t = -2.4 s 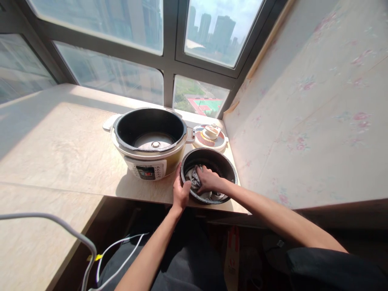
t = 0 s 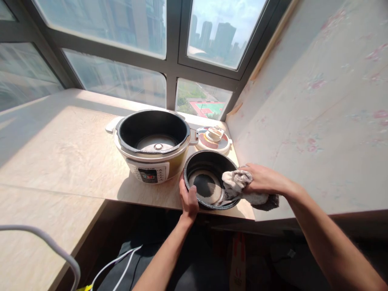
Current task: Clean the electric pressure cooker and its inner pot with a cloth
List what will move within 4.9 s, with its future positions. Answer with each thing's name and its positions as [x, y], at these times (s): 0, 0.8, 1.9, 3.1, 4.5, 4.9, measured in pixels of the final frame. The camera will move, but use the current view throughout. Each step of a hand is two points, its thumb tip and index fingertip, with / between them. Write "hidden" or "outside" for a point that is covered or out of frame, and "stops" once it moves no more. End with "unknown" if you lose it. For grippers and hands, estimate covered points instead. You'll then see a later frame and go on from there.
grey-white cloth: [246, 187] [195, 172] [213, 197] [222, 178] [210, 182] [223, 179]
left hand: [192, 185]/[187, 172] [185, 182]/[187, 172] [190, 180]/[186, 169] [191, 180]/[187, 168] [190, 179]/[189, 168] [189, 177]/[189, 166]
right hand: [243, 188]/[243, 186] [193, 179]/[190, 166] [217, 201]/[205, 191] [213, 188]/[213, 189] [206, 176]/[202, 168] [232, 180]/[227, 161]

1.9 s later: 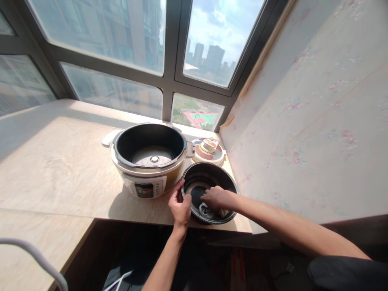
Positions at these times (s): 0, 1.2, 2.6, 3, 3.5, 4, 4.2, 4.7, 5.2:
grey-white cloth: [211, 210] [218, 190] [207, 195] [220, 192] [200, 219] [146, 235] [155, 225] [171, 209] [175, 208]
left hand: [188, 193]/[184, 182] [188, 193]/[184, 181] [188, 192]/[187, 181] [187, 190]/[187, 179] [169, 239]/[171, 199] [149, 230]/[157, 214] [163, 222]/[158, 212] [178, 213]/[165, 197] [181, 212]/[168, 192]
right hand: [214, 214]/[202, 205] [211, 201]/[210, 202] [204, 189]/[199, 181] [230, 193]/[224, 173] [205, 232]/[203, 197] [149, 267]/[138, 217] [162, 267]/[161, 203] [229, 196]/[244, 179] unknown

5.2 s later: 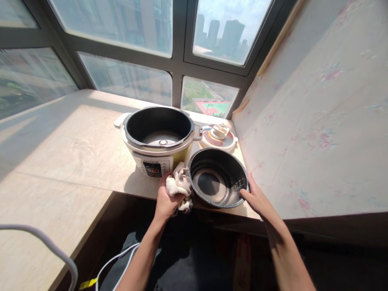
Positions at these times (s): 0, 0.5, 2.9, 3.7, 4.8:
grey-white cloth: [180, 187] [189, 191] [191, 198] [195, 208] [190, 192]
left hand: [186, 191]/[175, 172] [192, 198]/[179, 172] [190, 184]/[188, 177] [192, 192]/[188, 178] [189, 185]/[184, 173]

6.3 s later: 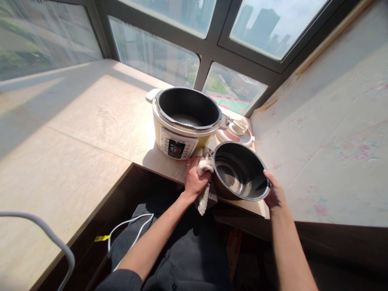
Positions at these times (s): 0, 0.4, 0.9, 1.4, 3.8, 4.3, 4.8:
grey-white cloth: [206, 178] [206, 178] [204, 172] [203, 174] [294, 197] [292, 183] [273, 141]
left hand: [206, 171]/[206, 159] [207, 171]/[205, 162] [206, 165]/[205, 157] [205, 163]/[202, 158] [296, 219]/[298, 188] [311, 245]/[310, 169] [248, 130]/[248, 92]
right hand: [263, 170]/[258, 167] [252, 188]/[259, 175] [260, 188]/[259, 172] [257, 174]/[251, 158] unknown

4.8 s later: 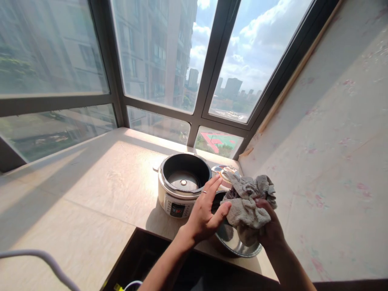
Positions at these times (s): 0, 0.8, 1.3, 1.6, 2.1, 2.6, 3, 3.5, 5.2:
grey-white cloth: [250, 204] [191, 159] [176, 177] [189, 189] [183, 164] [177, 184] [193, 189] [183, 175] [181, 191]
left hand: [227, 206]/[222, 178] [162, 163]/[161, 167] [160, 163]/[159, 169] stops
right hand: [252, 199]/[247, 199] [188, 157]/[189, 156] [169, 178]/[169, 176] [194, 194]/[189, 193] [178, 172]/[174, 174] [176, 192]/[165, 189] [196, 191]/[188, 192] [184, 174]/[178, 171] [173, 193]/[169, 189]

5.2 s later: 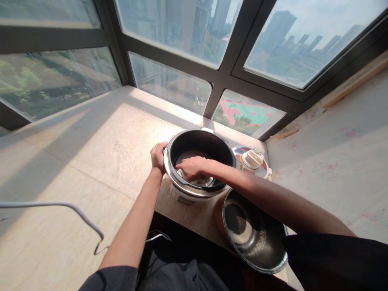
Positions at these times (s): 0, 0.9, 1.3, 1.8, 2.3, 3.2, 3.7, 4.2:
grey-white cloth: [191, 177] [205, 177] [198, 177] [185, 162] [174, 178] [196, 128] [162, 137] [171, 171]
right hand: [181, 179]/[177, 172] [205, 179]/[201, 177] [186, 181]/[187, 179] [180, 154]/[180, 154] [188, 186]/[177, 175] [201, 130]/[197, 120] [167, 139]/[159, 130] [176, 186]/[167, 176]

